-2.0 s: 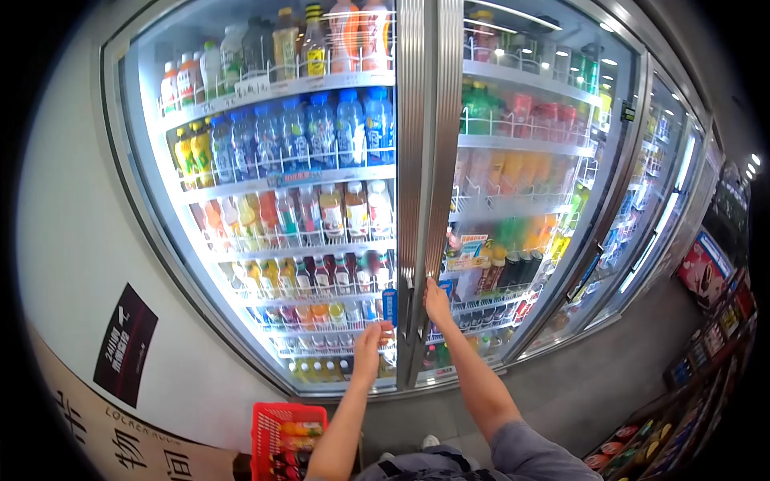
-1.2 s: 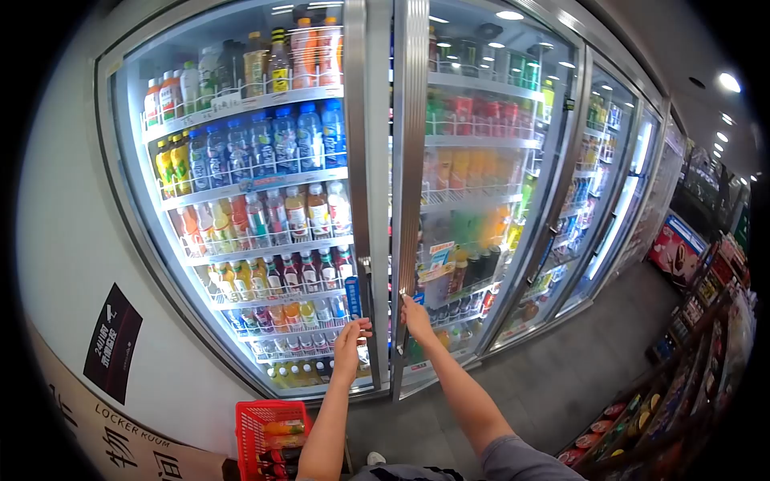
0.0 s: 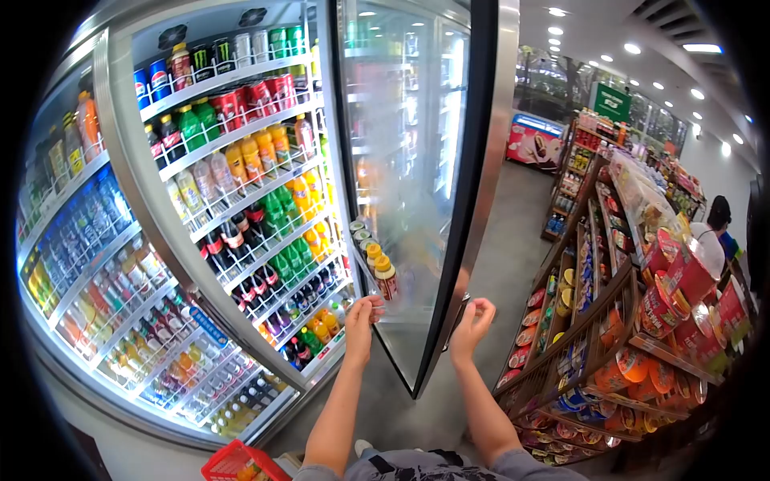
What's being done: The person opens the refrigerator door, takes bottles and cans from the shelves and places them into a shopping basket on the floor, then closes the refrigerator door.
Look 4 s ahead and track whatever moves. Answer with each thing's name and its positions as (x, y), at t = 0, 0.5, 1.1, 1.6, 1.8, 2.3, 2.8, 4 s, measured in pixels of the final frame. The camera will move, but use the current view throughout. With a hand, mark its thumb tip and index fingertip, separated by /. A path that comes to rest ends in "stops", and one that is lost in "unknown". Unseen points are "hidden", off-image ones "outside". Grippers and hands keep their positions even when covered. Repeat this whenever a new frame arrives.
glass refrigerator door with steel frame: (421, 192) (429, 168) (456, 172) (475, 160) (458, 160) stops
left hand: (366, 302)/(377, 298) (319, 268)/(330, 265) (338, 226)/(349, 224) (332, 209)/(340, 206) (326, 205)/(333, 203) (294, 200)/(298, 199) (289, 193)/(292, 191) (299, 206)/(292, 198)
right hand: (470, 305)/(468, 306) (386, 231)/(395, 214) (397, 211)/(413, 200) (419, 190)/(435, 185) (377, 187)/(390, 179) (314, 195)/(312, 195) (310, 188)/(306, 189) (297, 200)/(300, 184)

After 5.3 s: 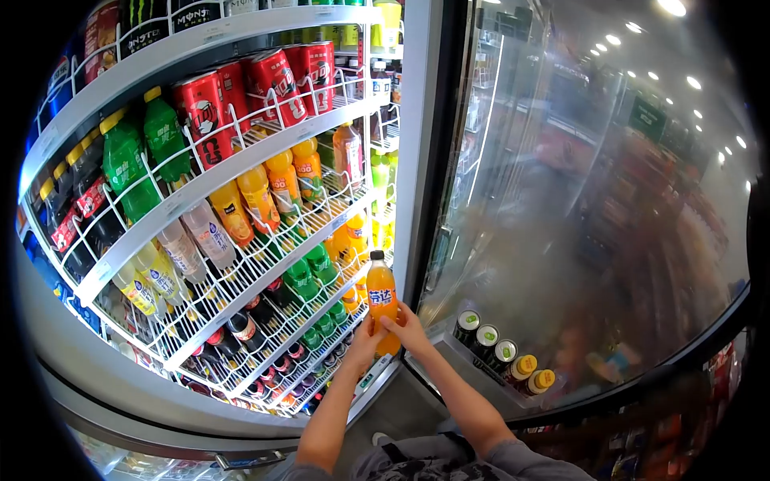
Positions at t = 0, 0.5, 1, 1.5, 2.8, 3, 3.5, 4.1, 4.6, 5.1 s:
orange Fanta bottle with black cap: (383, 303) (402, 340) (351, 431) outside outside outside outside outside stops
left hand: (388, 328)/(383, 309) (407, 368)/(399, 346) (373, 454)/(354, 435) outside outside outside outside outside outside outside
right hand: (382, 319)/(384, 301) (408, 364)/(410, 338) (371, 459)/(359, 427) outside outside outside outside outside outside outside

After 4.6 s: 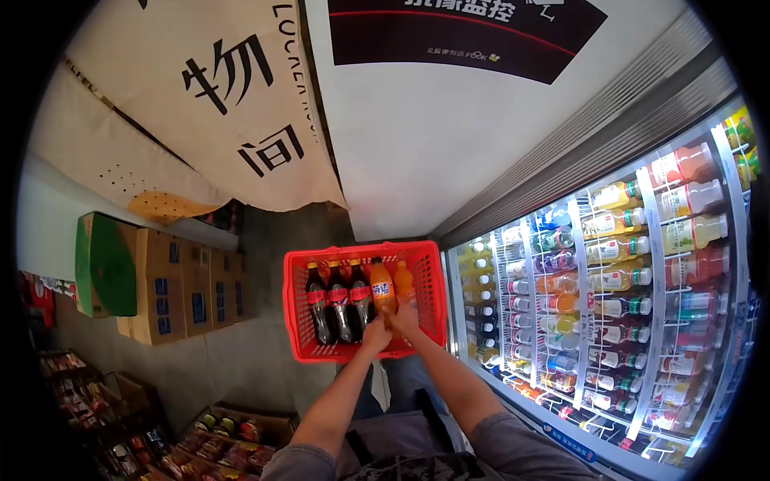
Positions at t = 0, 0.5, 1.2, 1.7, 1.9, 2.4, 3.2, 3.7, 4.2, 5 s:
left hand: (389, 325)/(384, 313) (376, 327)/(376, 316) (493, 374)/(500, 361) (584, 467)/(593, 457) outside/(579, 478) outside outside outside outside outside
right hand: (383, 309)/(398, 295) (400, 320)/(411, 307) (501, 379)/(502, 360) outside/(595, 466) outside outside outside outside outside outside

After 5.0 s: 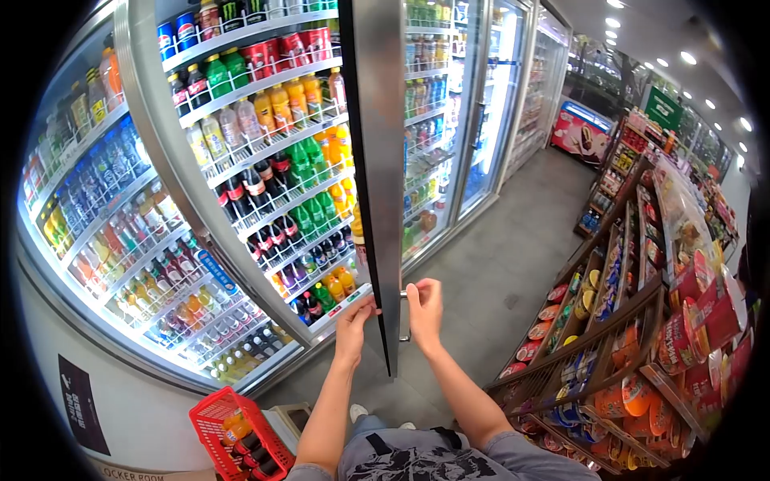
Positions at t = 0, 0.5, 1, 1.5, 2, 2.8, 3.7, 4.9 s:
glass refrigerator door with steel frame: (383, 180) (460, 168) (492, 146) (502, 128) (483, 121) stops
orange Fanta bottle with black cap: (342, 142) (342, 142) (342, 142) (342, 142) (342, 142) (346, 139) (343, 134) (346, 184)
left hand: (367, 307)/(373, 298) (463, 299)/(464, 283) (390, 223)/(394, 213) (333, 157)/(339, 151) (326, 145)/(331, 140) (329, 142)/(331, 141) (322, 147)/(325, 149) (333, 177)/(340, 176)
right hand: (409, 287)/(408, 292) (431, 254)/(437, 231) (420, 188)/(440, 169) (360, 135)/(389, 122) (341, 141)/(353, 136) (341, 131)/(351, 124) (333, 131)/(342, 122) (335, 184)/(347, 171)

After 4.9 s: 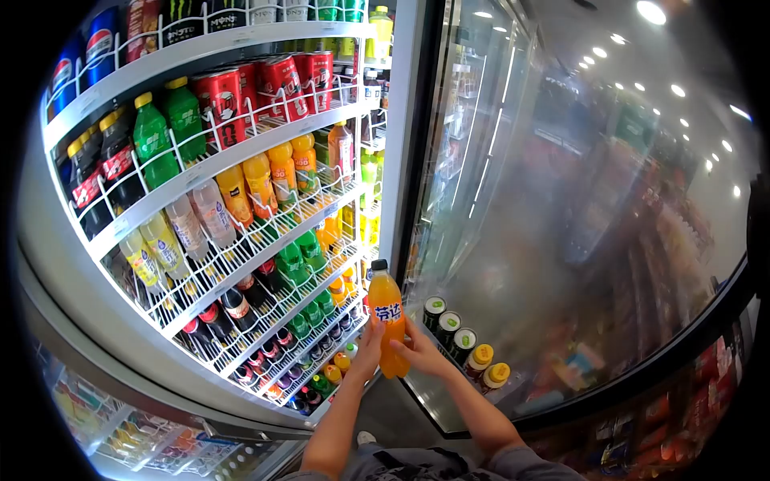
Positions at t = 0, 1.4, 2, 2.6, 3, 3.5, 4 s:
orange Fanta bottle with black cap: (387, 319) outside outside outside outside outside outside
left hand: (378, 323)/(379, 309) outside outside unknown
right hand: (392, 343)/(397, 310) outside outside outside outside outside outside

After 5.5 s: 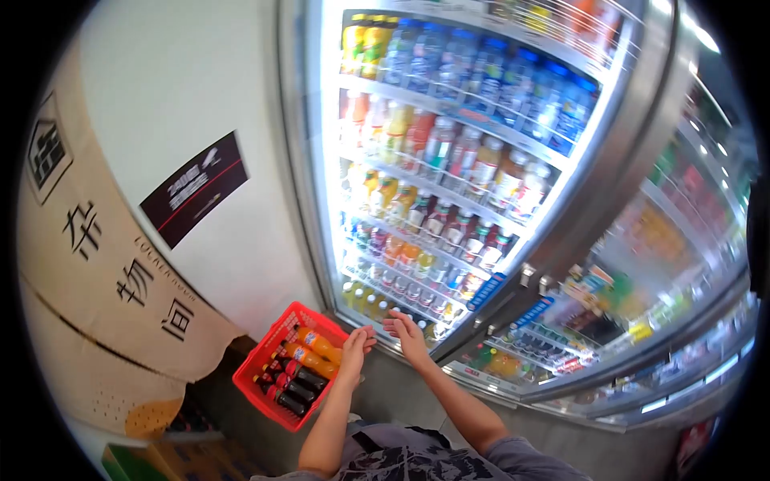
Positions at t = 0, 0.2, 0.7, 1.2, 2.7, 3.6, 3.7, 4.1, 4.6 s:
glass refrigerator door with steel frame: (614, 277) (614, 277) (614, 277) (648, 277) (641, 348) (648, 468) (652, 474) hidden hidden
left hand: (363, 332)/(371, 328) (420, 343)/(428, 338) (483, 354)/(490, 351) (452, 333)/(461, 332) (484, 402)/(494, 398) outside outside outside (584, 433)/(592, 426)
right hand: (397, 321)/(391, 313) (467, 325)/(460, 314) (537, 340)/(543, 328) (520, 288)/(528, 303) (540, 388)/(521, 398) outside outside outside (618, 447)/(623, 439)

